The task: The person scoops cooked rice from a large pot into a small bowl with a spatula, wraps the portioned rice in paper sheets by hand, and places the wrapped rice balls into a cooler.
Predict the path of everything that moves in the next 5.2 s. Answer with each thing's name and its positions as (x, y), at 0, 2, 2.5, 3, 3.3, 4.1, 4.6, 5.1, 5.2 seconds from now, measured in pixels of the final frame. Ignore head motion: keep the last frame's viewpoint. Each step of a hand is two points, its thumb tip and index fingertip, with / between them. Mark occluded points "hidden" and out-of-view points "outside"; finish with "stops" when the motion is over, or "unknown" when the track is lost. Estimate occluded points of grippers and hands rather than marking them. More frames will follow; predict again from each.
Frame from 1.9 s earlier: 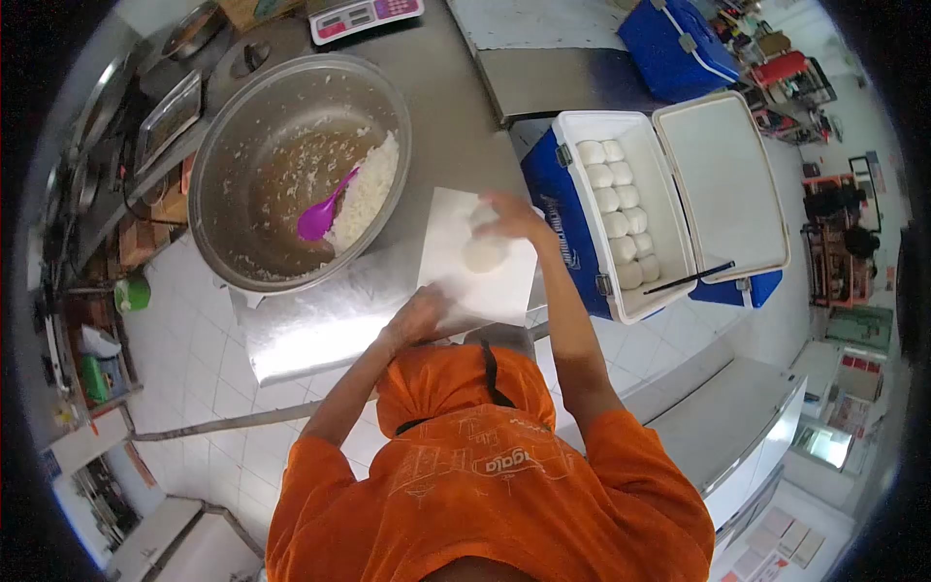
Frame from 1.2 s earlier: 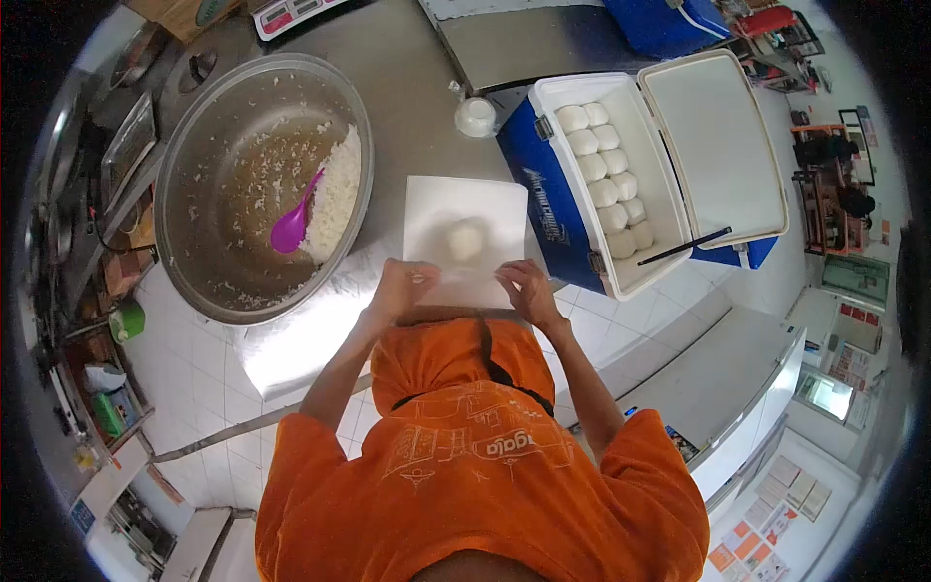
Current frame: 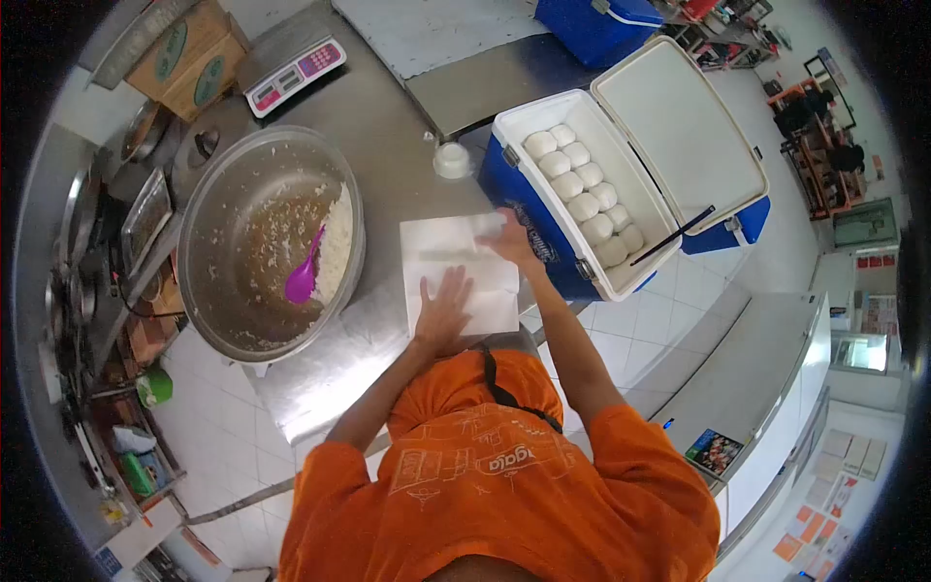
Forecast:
small white bowl: (452, 160) (452, 160) (452, 160) (452, 160) (452, 160) (452, 180) (362, 321) (261, 335) (273, 328)
purple rice spatula: (303, 278) (303, 278) (303, 278) (303, 278) (303, 278) (303, 278) (303, 278) (284, 229) (299, 198)
white wrapping paper sheet: (461, 272) (456, 278) (466, 288) (513, 255) (534, 225) (511, 165) hidden hidden hidden
molded rice ball: hidden (460, 280) (473, 290) (526, 253) (549, 213) (517, 157) hidden hidden hidden
left hand: (472, 317)/(470, 281) (439, 269)/(448, 259) (465, 272)/(469, 261) (499, 245)/(497, 237) (565, 217)/(538, 193) (481, 178)/(442, 157) (387, 334)/(345, 275) (261, 336)/(227, 321) (271, 329)/(239, 318)
right hand: (487, 238)/(500, 211) (473, 281)/(471, 272) (481, 305)/(481, 285) (520, 253)/(517, 240) (541, 229)/(558, 196) (527, 153)/(519, 166) (300, 193)/(302, 190) (296, 218)/(301, 213) (309, 192)/(318, 190)

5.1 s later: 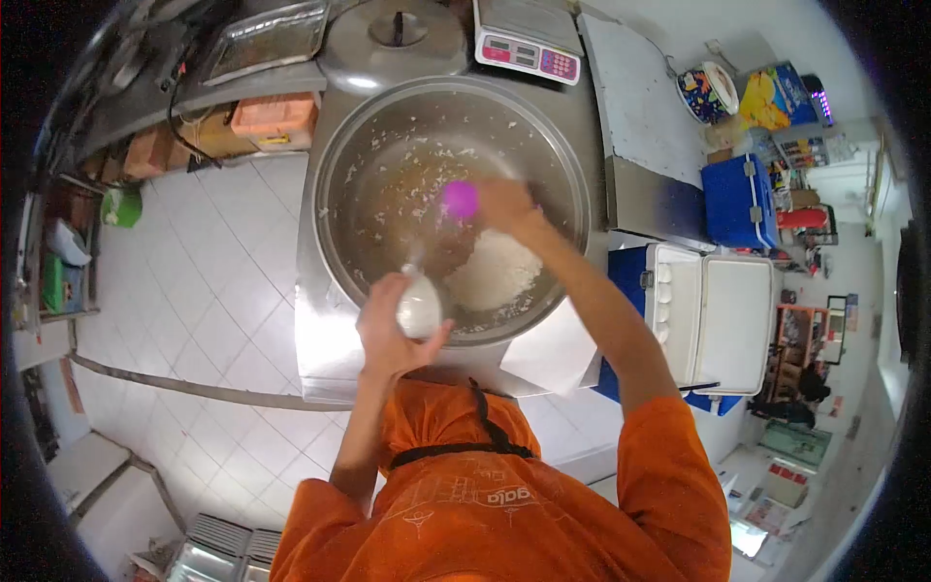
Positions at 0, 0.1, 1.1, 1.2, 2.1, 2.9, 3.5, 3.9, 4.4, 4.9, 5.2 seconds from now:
small white bowl: (419, 308) (429, 306) (425, 302) (424, 302) (449, 248) (370, 307) (373, 305) (371, 304) stops
purple rice spatula: (463, 199) (509, 192) (469, 293) (465, 303) (461, 230) (429, 283) (434, 313) (423, 264) (468, 295) (447, 309) (428, 277)
left hand: (445, 322)/(410, 278) (448, 316)/(416, 279) (443, 308)/(408, 276) (444, 310)/(407, 276) (418, 230)/(455, 220) (344, 324)/(344, 286) (347, 320)/(346, 287) stops
right hand: (482, 200)/(485, 198) (522, 196)/(526, 199) (484, 296)/(487, 293) (482, 295)/(485, 294) (511, 241)/(505, 217) (454, 287)/(460, 287) (460, 319)/(461, 310) (449, 265)/(453, 264) (496, 299)/(483, 294) (470, 305)/(464, 305) (439, 294)/(451, 288)

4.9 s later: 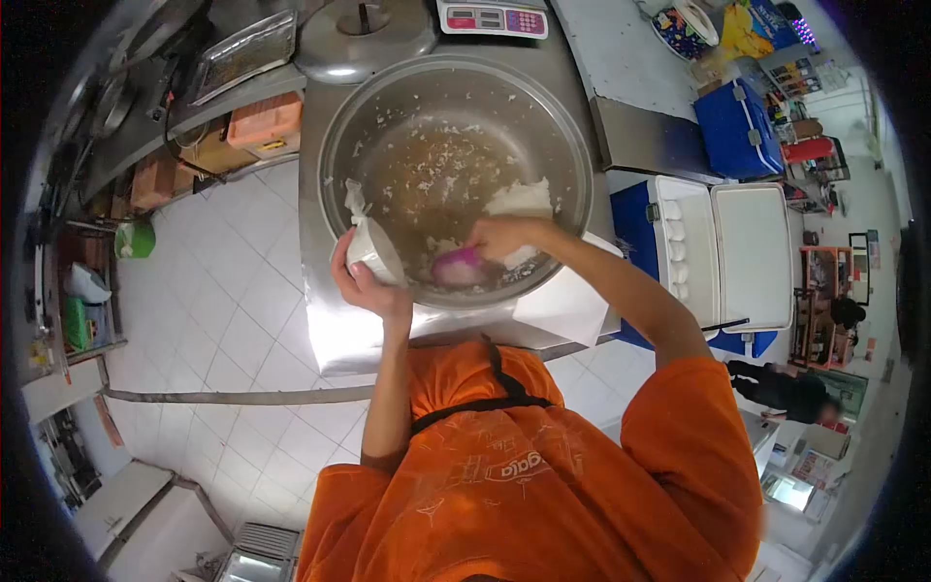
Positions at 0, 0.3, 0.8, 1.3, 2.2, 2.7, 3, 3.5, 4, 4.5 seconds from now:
small white bowl: (375, 253) (376, 256) (393, 242) (434, 214) (383, 260) (375, 262) (383, 252) (433, 251) (446, 242) (593, 294)
purple rice spatula: (460, 262) (437, 234) (482, 231) (480, 190) (468, 239) (430, 271) (463, 264) (472, 236) (562, 211) hidden
molded rice ball: hidden hidden (396, 245) (436, 215) (402, 244) (380, 263) (386, 252) (431, 252) (438, 240) (575, 288)
left hand: (355, 262)/(349, 234) (353, 265)/(351, 236) (358, 227)/(377, 211) (408, 199)/(435, 186) (355, 262)/(363, 234) (348, 277)/(347, 242) (344, 247)/(360, 225) (406, 233)/(436, 219) (407, 232)/(427, 212) (597, 319)/(592, 297)
right hand: (482, 255)/(477, 256) (450, 249)/(462, 243) (509, 244)/(496, 241) (512, 225)/(511, 208) (483, 234)/(487, 235) (451, 268)/(458, 264) (497, 265)/(485, 256) (515, 273)/(505, 261) (589, 234)/(587, 228) (659, 296)/(659, 294)

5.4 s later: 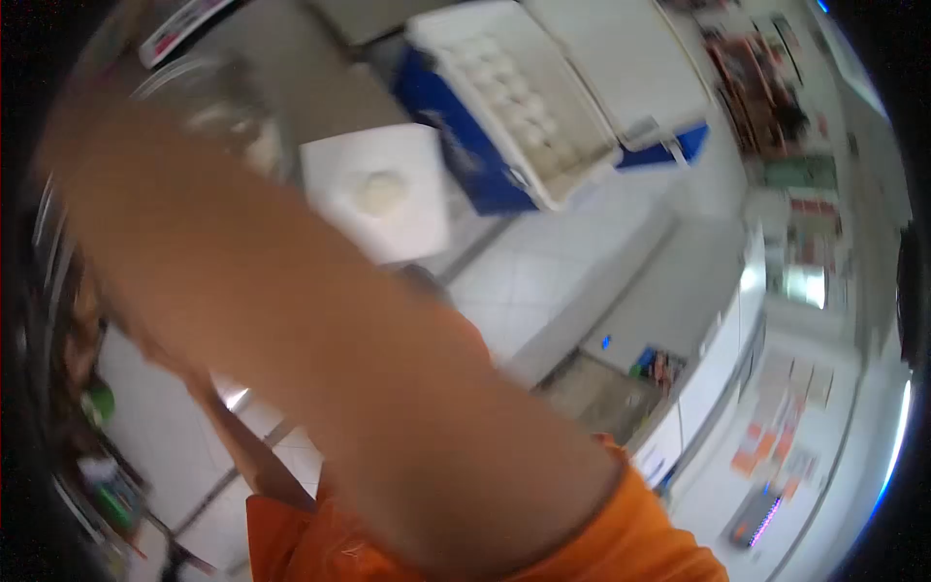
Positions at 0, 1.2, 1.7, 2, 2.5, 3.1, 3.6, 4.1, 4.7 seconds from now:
small white bowl: hidden (125, 359) (121, 349) (122, 351) (125, 353) (122, 354) (123, 349) (123, 349) (119, 342)
purple rice spatula: hidden (228, 223) (188, 258) (176, 243) (153, 242) (170, 232) (185, 277) (184, 257) (227, 262)
left hand: (152, 310)/(144, 300) (116, 388)/(115, 358) (117, 377)/(112, 346) (118, 376)/(112, 346) (123, 376)/(114, 350) (119, 378)/(112, 349) (121, 376)/(113, 346) (122, 376)/(114, 346) (110, 363)/(110, 332)
right hand: (186, 175)/(193, 170) (239, 207)/(246, 206) (207, 237)/(188, 231) (192, 234)/(181, 224) (170, 245)/(178, 237) (177, 236)/(185, 226) (193, 274)/(197, 268) (197, 241)/(202, 235) (237, 246)/(239, 245)

